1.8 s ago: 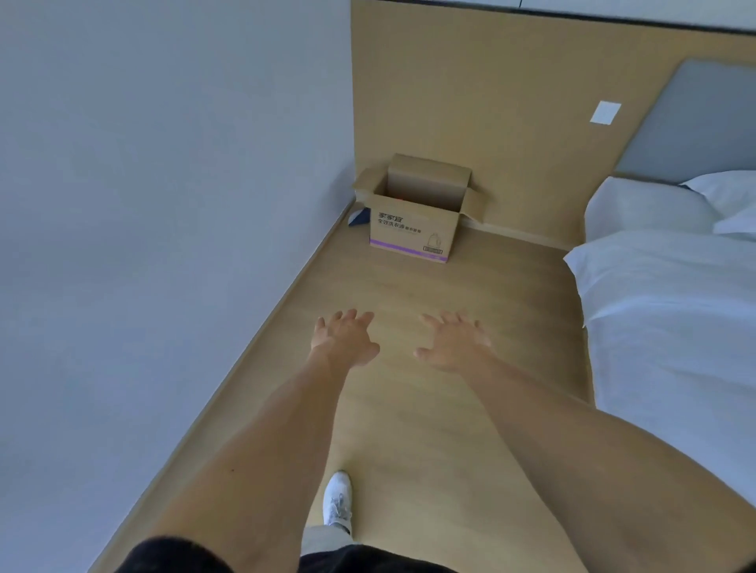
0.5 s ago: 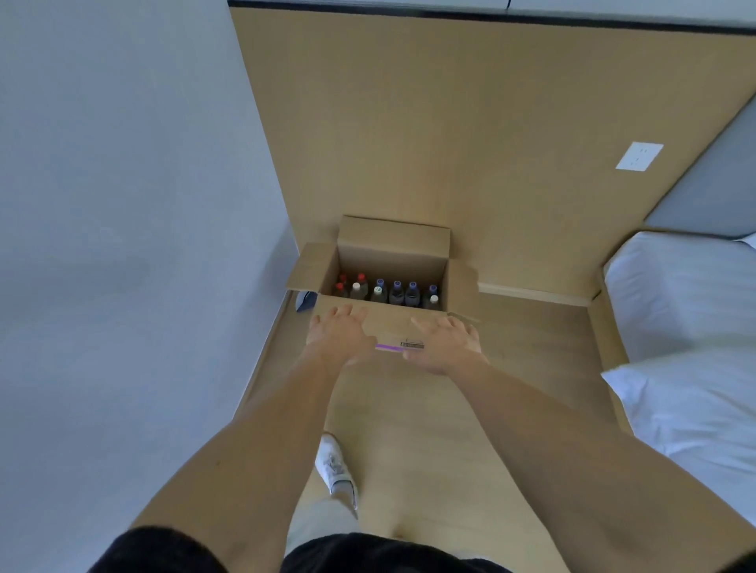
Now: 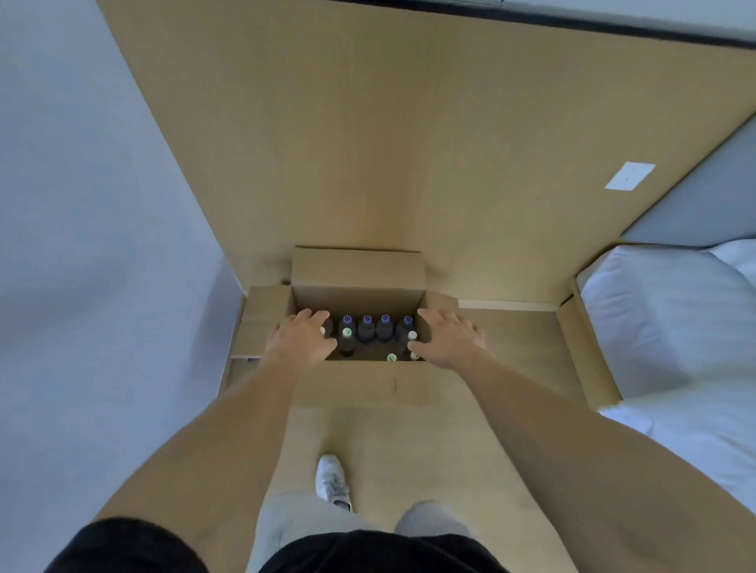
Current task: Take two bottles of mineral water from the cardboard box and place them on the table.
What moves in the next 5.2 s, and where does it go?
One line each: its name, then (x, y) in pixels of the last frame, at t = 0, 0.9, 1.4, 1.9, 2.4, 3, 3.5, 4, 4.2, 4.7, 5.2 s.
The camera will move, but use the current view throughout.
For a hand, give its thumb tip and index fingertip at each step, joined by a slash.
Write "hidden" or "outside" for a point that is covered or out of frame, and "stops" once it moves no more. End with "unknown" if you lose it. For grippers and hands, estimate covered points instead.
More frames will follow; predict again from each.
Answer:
clear water bottle with white cap and red-white label: (325, 333) (325, 333) (325, 333) (325, 333) (325, 333) (325, 333) (330, 336) (333, 339) (334, 334) (344, 296) (354, 261)
clear water bottle with white cap and red-white label: (409, 340) (409, 340) (409, 340) (409, 340) (409, 340) (409, 340) (395, 343) (390, 344) (390, 341) (381, 305) (378, 277)
left hand: (330, 338)/(325, 314) (332, 280)/(332, 267) (330, 300)/(330, 289) (327, 329)/(327, 319) (330, 341)/(329, 327) (322, 342)/(327, 328) (325, 343)/(328, 329) (332, 350)/(332, 333) (335, 341)/(332, 331) (348, 300)/(344, 291) (358, 252)/(361, 253)
right hand: (410, 344)/(422, 311) (397, 276)/(404, 261) (401, 308)/(406, 296) (393, 326)/(399, 314) (393, 335)/(396, 323) (402, 344)/(402, 337) (393, 348)/(391, 334) (390, 352)/(388, 337) (392, 347)/(390, 333) (381, 305)/(381, 294) (377, 260)/(376, 259)

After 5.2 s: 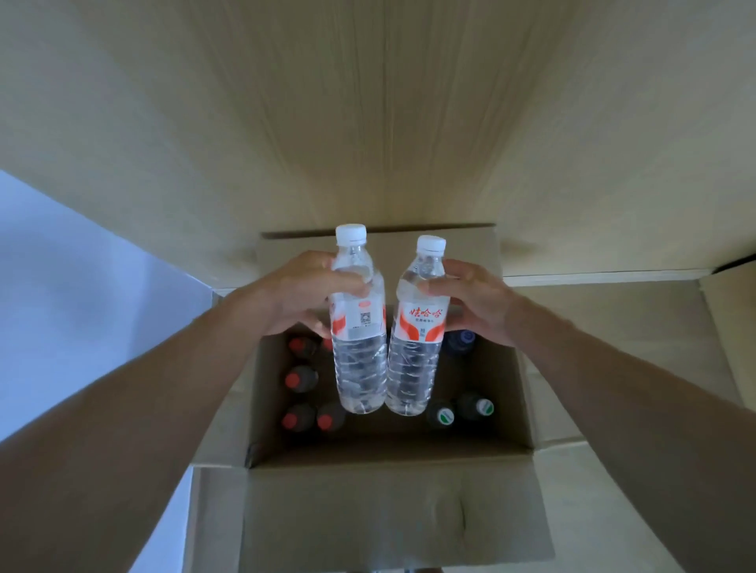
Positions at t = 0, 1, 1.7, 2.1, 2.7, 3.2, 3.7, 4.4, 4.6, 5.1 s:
clear water bottle with white cap and red-white label: (358, 325) (433, 391) outside hidden hidden hidden hidden hidden hidden hidden
clear water bottle with white cap and red-white label: (418, 328) (516, 417) outside hidden hidden hidden hidden hidden hidden hidden
left hand: (368, 295)/(376, 286) (497, 400)/(464, 344) unknown
right hand: (415, 293)/(411, 278) (575, 313)/(519, 342) unknown

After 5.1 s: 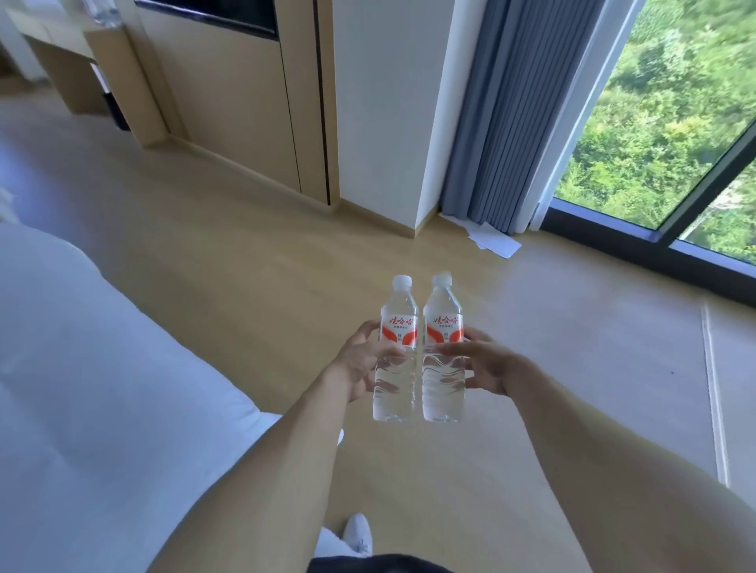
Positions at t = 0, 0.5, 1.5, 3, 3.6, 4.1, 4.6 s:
clear water bottle with white cap and red-white label: (397, 351) (340, 247) (249, 165) (98, 94) (48, 75) (33, 68) (15, 53)
clear water bottle with white cap and red-white label: (443, 351) (378, 244) (274, 164) (121, 93) (70, 74) (54, 67) (35, 53)
left hand: (407, 354)/(397, 330) (353, 244)/(342, 235) (256, 158)/(242, 160) (101, 88)/(92, 91) (50, 69)/(44, 72) (34, 62)/(29, 66) (17, 47)/(11, 52)
right hand: (435, 353)/(432, 339) (371, 246)/(370, 240) (269, 163)/(266, 164) (116, 91)/(115, 95) (63, 70)/(67, 75) (47, 63)/(51, 68) (29, 49)/(33, 56)

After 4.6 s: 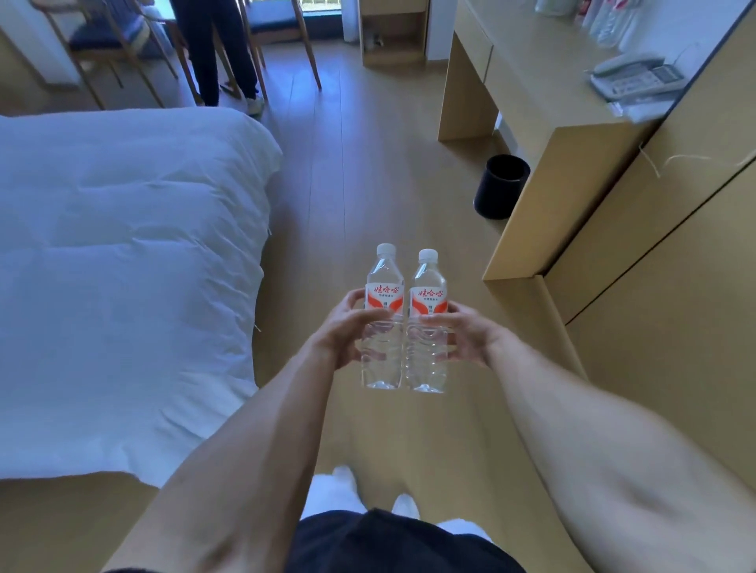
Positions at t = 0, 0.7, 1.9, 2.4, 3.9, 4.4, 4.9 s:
clear water bottle with white cap and red-white label: (383, 319) (393, 169) (429, 62) (464, 25) (601, 7) (604, 8) outside
clear water bottle with white cap and red-white label: (428, 324) (424, 177) (453, 74) (480, 39) (614, 14) (614, 16) (612, 6)
left hand: (394, 318)/(379, 297) (400, 167)/(397, 157) (434, 58)/(432, 54) (468, 21)/(472, 21) (586, 15)/(614, 0) (591, 16)/outside outside
right hand: (418, 324)/(420, 311) (414, 173)/(421, 173) (446, 69)/(452, 72) (474, 31)/(486, 39) (600, 19)/(628, 8) (601, 18)/(631, 12) outside

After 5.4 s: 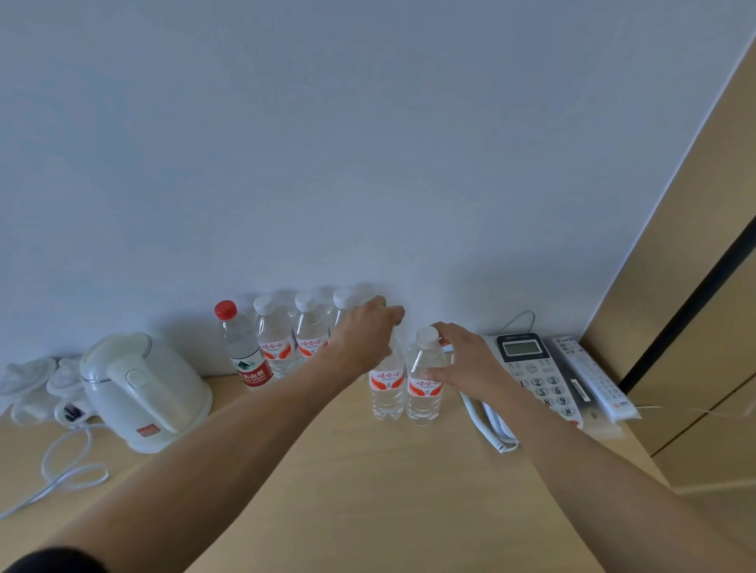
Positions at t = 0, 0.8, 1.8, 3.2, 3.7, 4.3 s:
clear water bottle with white cap and red-white label: (386, 373) (382, 338) stops
clear water bottle with white cap and red-white label: (425, 378) (423, 377) (419, 333) (417, 331) (417, 331) (412, 336)
left hand: (386, 345)/(393, 315) (378, 301)/(387, 283) (354, 327)/(386, 290) (358, 327)/(386, 289) (357, 327)/(387, 289) (366, 295)/(365, 264)
right hand: (421, 374)/(423, 335) (420, 372)/(425, 331) (416, 327)/(420, 295) (417, 321)/(423, 297) (418, 320)/(426, 298) (432, 308)/(432, 274)

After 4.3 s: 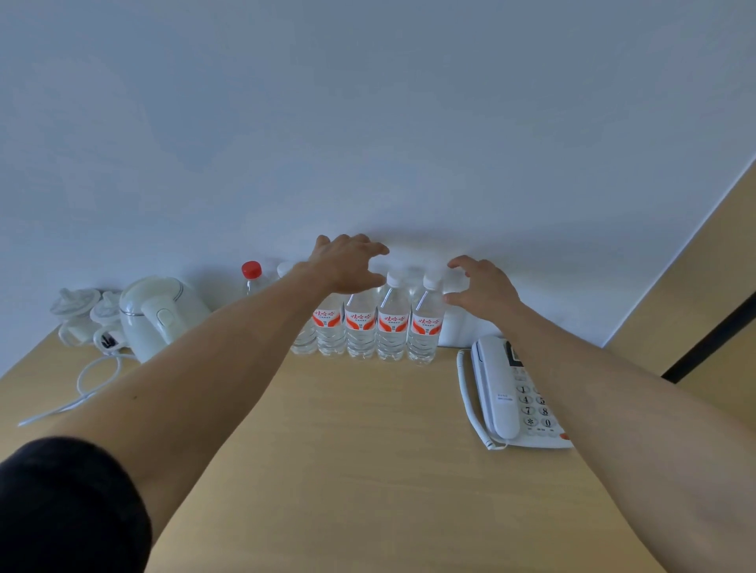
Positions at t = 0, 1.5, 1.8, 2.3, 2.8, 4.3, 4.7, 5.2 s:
left hand: (383, 275)/(386, 246) outside/(746, 541) outside unknown
right hand: (444, 299)/(451, 266) outside outside unknown

